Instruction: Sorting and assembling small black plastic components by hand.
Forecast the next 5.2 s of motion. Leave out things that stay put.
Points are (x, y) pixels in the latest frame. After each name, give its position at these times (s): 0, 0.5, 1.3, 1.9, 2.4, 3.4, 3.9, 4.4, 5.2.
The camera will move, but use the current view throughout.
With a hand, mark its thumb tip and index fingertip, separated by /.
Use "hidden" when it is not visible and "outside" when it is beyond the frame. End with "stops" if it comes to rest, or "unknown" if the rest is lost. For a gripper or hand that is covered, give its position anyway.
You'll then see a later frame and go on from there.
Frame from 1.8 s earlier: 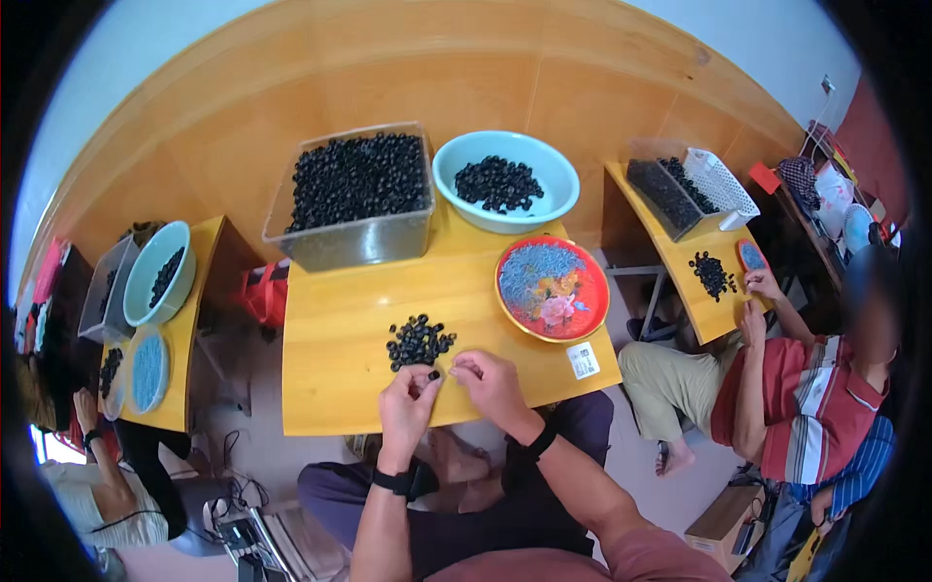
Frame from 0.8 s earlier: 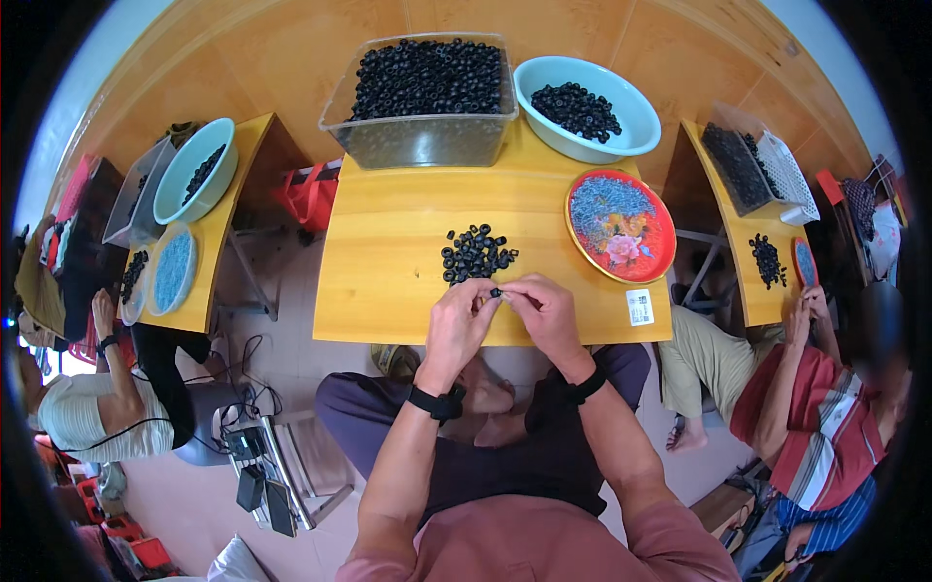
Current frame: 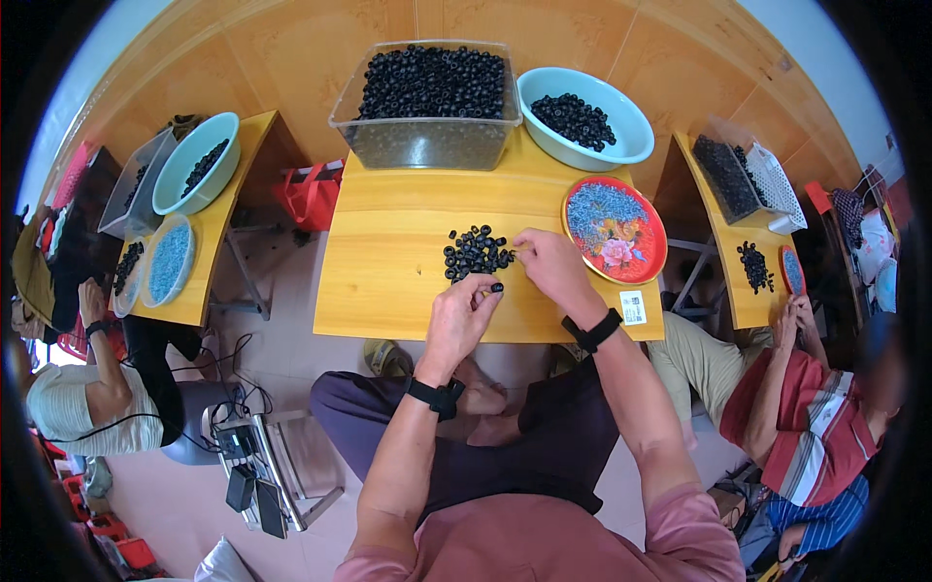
black plastic cord-lock housing: (497, 288) (496, 287) (499, 290) (494, 288) (501, 288) (486, 307) hidden hidden hidden
left hand: (498, 295)/(492, 284) (497, 294)/(491, 282) (499, 299)/(493, 286) (496, 294)/(489, 287) (503, 297)/(496, 278) (492, 310)/(486, 299) (499, 300)/(490, 285) (471, 275)/(469, 269) (448, 264)/(457, 279)
right hand: (526, 251)/(520, 244) (517, 279)/(518, 273) (514, 289)/(510, 283) (509, 284)/(503, 281) (506, 276)/(508, 269) (494, 304)/(498, 303) (597, 182)/(601, 172) (542, 561)/(515, 510) outside

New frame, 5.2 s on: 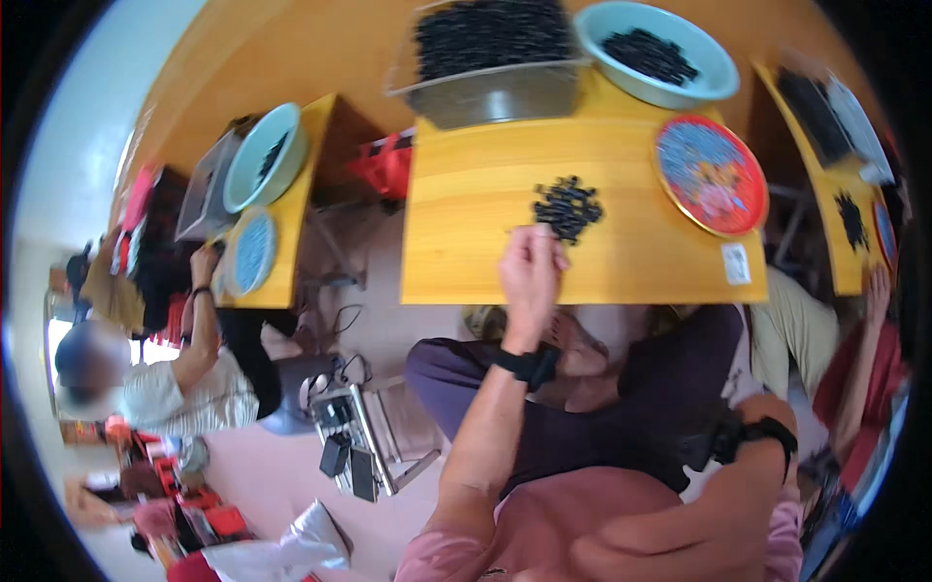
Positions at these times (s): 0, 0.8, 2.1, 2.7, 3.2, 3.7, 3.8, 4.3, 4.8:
left hand: (540, 223)/(551, 239) (558, 232)/(554, 231) (566, 234)/(564, 230) (571, 244)/(570, 231) stops
right hand: outside (589, 238)/(580, 224) (584, 239)/(588, 238) (587, 247)/(583, 240) (698, 201)/(690, 193) (717, 195)/(710, 194) (713, 194)/(706, 192) (705, 191)/(703, 193) (685, 199)/(680, 188)

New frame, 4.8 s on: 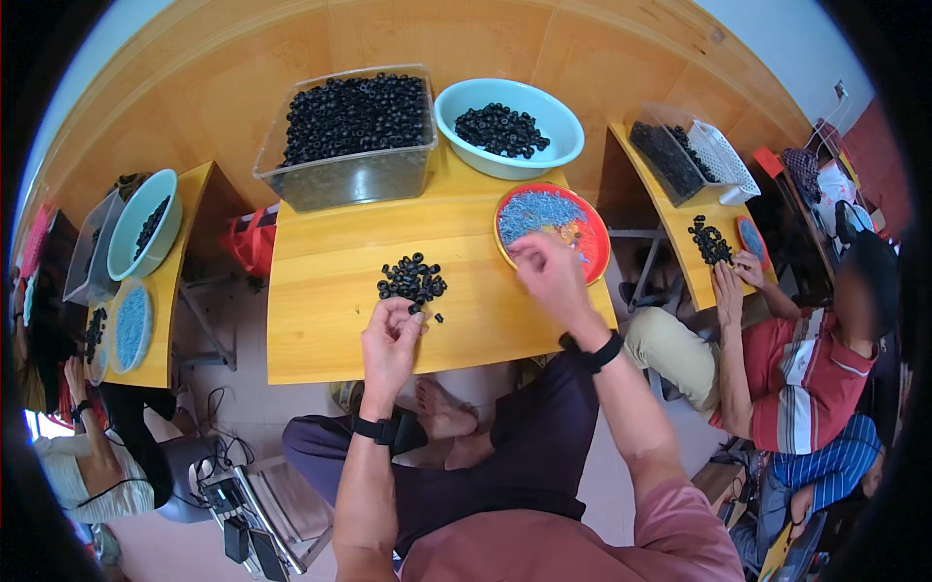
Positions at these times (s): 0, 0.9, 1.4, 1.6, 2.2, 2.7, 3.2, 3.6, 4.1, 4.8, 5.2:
black plastic cord-lock housing: (415, 308) (412, 309) (422, 316) (433, 316) (435, 320) (436, 318) (429, 312) (426, 312) (435, 315) stops
tiny metal spring: (508, 252) (421, 315) (454, 311) (457, 308) (452, 316) hidden hidden hidden hidden hidden hidden
left hand: (418, 317)/(413, 307) (417, 316)/(407, 304) (425, 322)/(418, 312) (435, 321)/(428, 312) (438, 325)/(431, 316) (438, 324)/(432, 314) (433, 317)/(425, 306) (429, 317)/(422, 306) (437, 323)/(431, 312) stops
right hand: (524, 259)/(519, 250) (428, 322)/(429, 313) (458, 308)/(466, 302) (460, 307)/(467, 302) (459, 312)/(463, 309) (446, 320)/(444, 312) (459, 302)/(457, 291) (454, 317)/(448, 308) (450, 315)/(450, 303) stops

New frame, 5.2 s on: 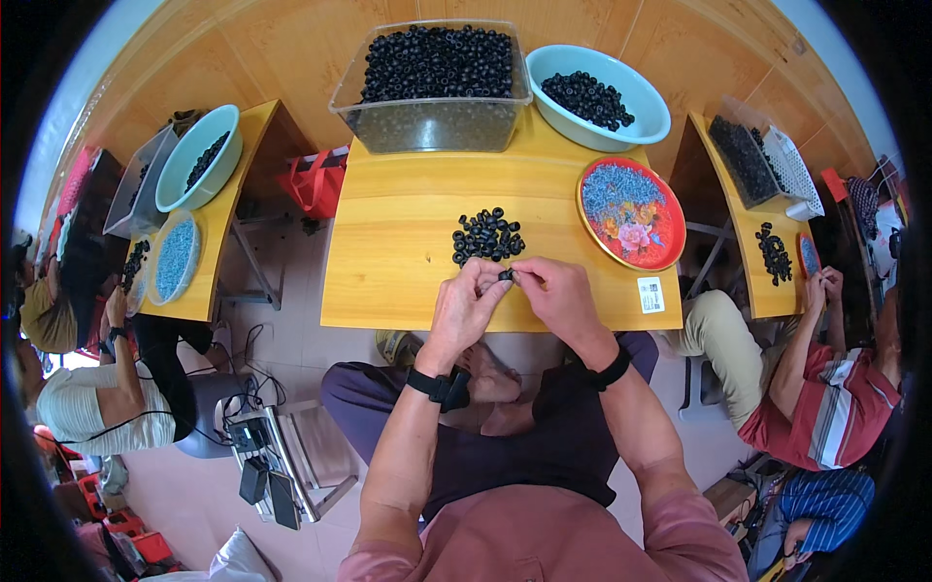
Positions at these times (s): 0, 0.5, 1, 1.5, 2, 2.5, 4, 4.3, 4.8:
right hand: (520, 271)/(517, 266) (514, 273)/(510, 267) (514, 266)/(515, 262) (501, 280)/(509, 277) (505, 281)/(514, 279) (501, 288)/(510, 287) (516, 280)/(521, 275) (514, 284)/(518, 281) (513, 285)/(515, 283)

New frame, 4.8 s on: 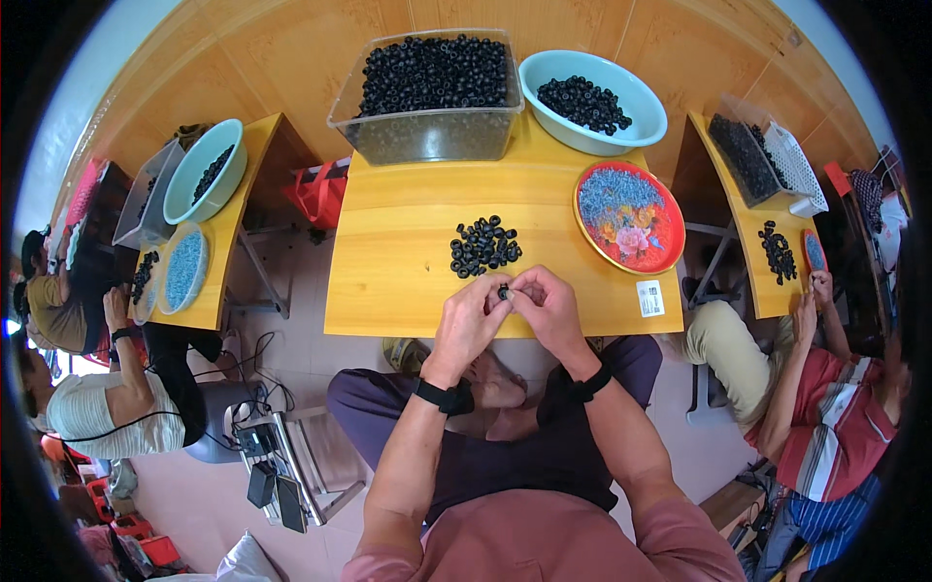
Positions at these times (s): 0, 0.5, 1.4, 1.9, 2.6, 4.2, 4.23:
left hand: (508, 301)/(506, 279) (509, 299)/(505, 283) (515, 302)/(500, 295) stops
right hand: (511, 293)/(513, 290) (510, 294)/(514, 294) (513, 295)/(520, 294) (518, 290)/(521, 296) (513, 297)/(518, 300) (521, 298)/(523, 292) (530, 292)/(532, 286)

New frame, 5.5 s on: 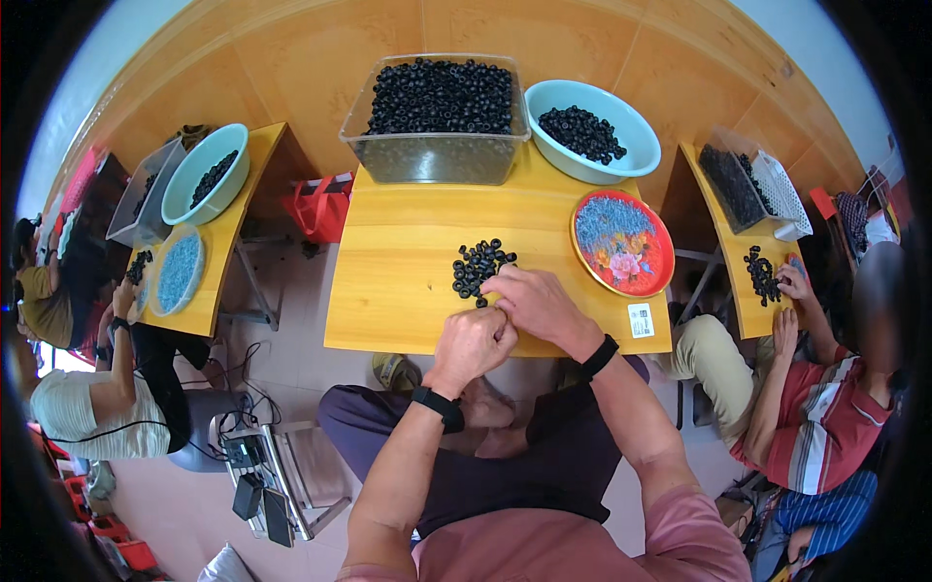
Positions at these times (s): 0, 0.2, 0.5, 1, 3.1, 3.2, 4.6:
tiny metal spring: hidden hidden hidden hidden (593, 259) (587, 263) (510, 303)
left hand: (506, 321)/(496, 332) (487, 309)/(482, 325) (461, 289)/(466, 299) (494, 301)/(492, 288) (498, 311)/(495, 300) stops
right hand: (502, 298)/(493, 289) (493, 308)/(484, 299) (495, 310)/(490, 300) (504, 304)/(502, 292) (606, 268)/(604, 259) (593, 274)/(591, 264) (515, 301)/(519, 296)

